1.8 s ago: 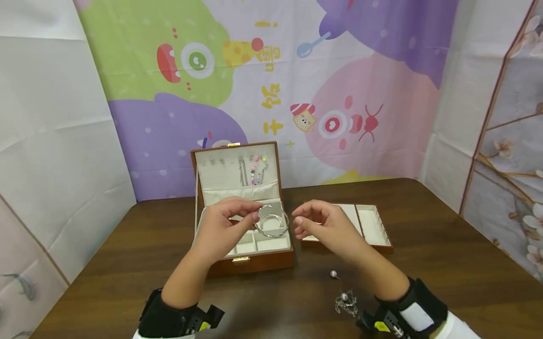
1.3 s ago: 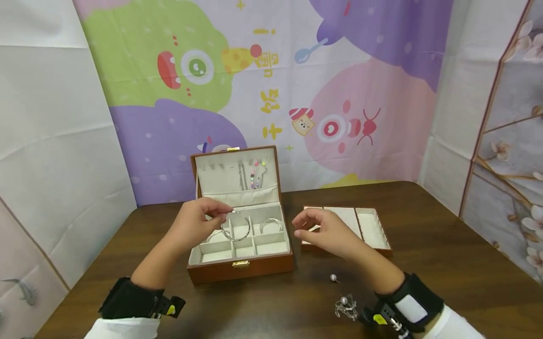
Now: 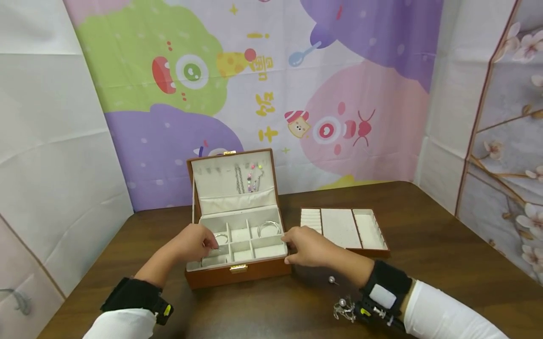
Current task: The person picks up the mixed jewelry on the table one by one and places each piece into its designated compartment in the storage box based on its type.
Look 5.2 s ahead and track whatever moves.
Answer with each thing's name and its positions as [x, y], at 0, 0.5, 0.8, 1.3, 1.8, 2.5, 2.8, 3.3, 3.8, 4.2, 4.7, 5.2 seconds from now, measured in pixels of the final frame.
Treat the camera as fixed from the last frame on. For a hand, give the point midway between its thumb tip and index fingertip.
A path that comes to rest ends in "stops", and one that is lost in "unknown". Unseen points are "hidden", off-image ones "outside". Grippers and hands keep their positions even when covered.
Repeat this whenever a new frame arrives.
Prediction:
pearl stud earring: [342, 302] [342, 302] [342, 302] [342, 302] [342, 302] [342, 302] [342, 302] [342, 302] [342, 302] [341, 302] [338, 290] [341, 284]
left hand: [214, 245] [209, 247] [210, 245] [218, 240] [232, 243] [250, 244] [254, 249] [262, 256] [275, 267] [278, 273] stops
right hand: [280, 246] [280, 245] [279, 246] [280, 246] [282, 246] [299, 241] [307, 241] [320, 247] [333, 279] [335, 291] [335, 282] [336, 277]

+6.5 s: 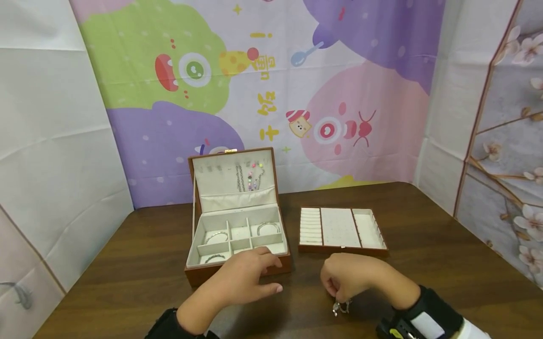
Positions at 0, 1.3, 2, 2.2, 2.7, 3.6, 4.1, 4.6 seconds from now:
thin silver chain necklace: [340, 306] [308, 257] [290, 257] [292, 260] [264, 265] [312, 227] [300, 204] [277, 209]
left hand: [277, 272] [299, 240] [277, 223] [274, 221] [277, 224] [279, 231] [256, 210] [251, 179]
right hand: [333, 287] [298, 229] [293, 250] [295, 258] [279, 248] [342, 189] [339, 194] [300, 240]

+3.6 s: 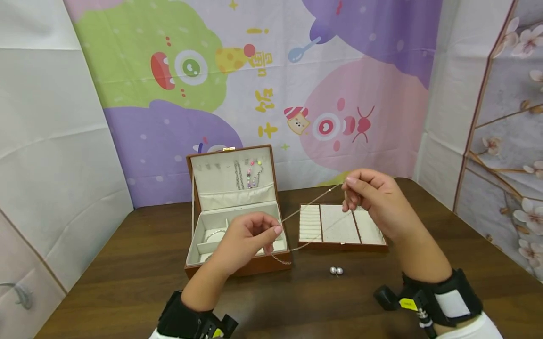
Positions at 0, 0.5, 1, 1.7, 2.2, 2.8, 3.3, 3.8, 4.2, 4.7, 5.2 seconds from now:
thin silver chain necklace: [310, 224] [299, 202] [275, 207] [230, 201] [227, 188] [216, 180] stops
left hand: [278, 229] [254, 208] [248, 177] [241, 167] [222, 154] [213, 142] [217, 159] [217, 163] [212, 169] [219, 200] [225, 201]
right hand: [340, 186] [338, 190] [299, 238] [278, 230] stops

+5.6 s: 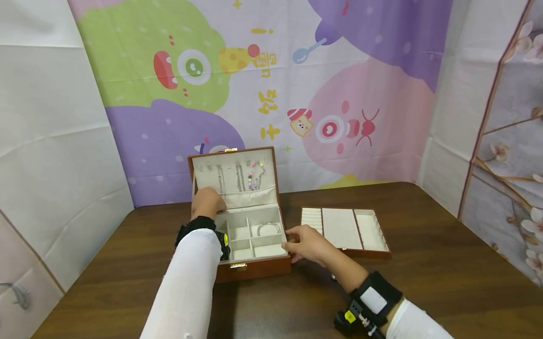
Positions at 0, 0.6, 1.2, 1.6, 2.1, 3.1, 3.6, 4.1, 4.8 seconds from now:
left hand: [220, 204] [222, 210] [217, 202] [215, 177] [214, 169] [223, 168] [221, 179] [222, 192] [222, 190]
right hand: [280, 236] [280, 236] [279, 236] [281, 236] [254, 192] [246, 196] [245, 197] [249, 197] [258, 194]

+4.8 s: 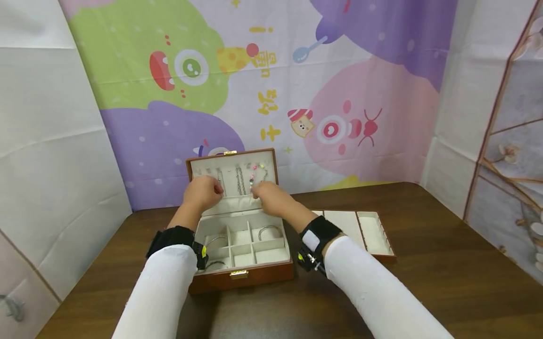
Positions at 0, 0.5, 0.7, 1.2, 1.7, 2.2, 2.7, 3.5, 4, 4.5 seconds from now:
pearl stud earring: [338, 282] [338, 282] [338, 282] [338, 282] [338, 282] [338, 282] [338, 282] [337, 282] [336, 279] [352, 241]
left hand: [221, 194] [234, 202] [238, 207] [251, 225] [259, 241] [265, 249] [271, 253] [292, 255] [306, 249] [317, 245]
right hand: [258, 197] [272, 209] [273, 214] [278, 228] [292, 237] [306, 244] [321, 252] [327, 274] [329, 272] [340, 243]

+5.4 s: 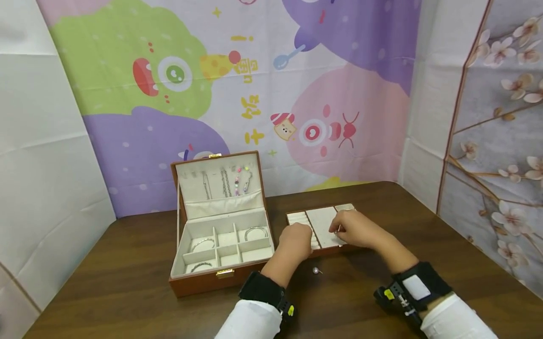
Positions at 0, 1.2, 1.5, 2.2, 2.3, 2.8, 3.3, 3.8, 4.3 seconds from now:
left hand: [303, 243] [301, 246] [301, 245] [298, 246] [300, 246] [306, 246] [322, 256] [324, 267] [315, 266]
right hand: [328, 229] [328, 231] [329, 231] [336, 221] [339, 220] [350, 217] [358, 220] [360, 225] [360, 227]

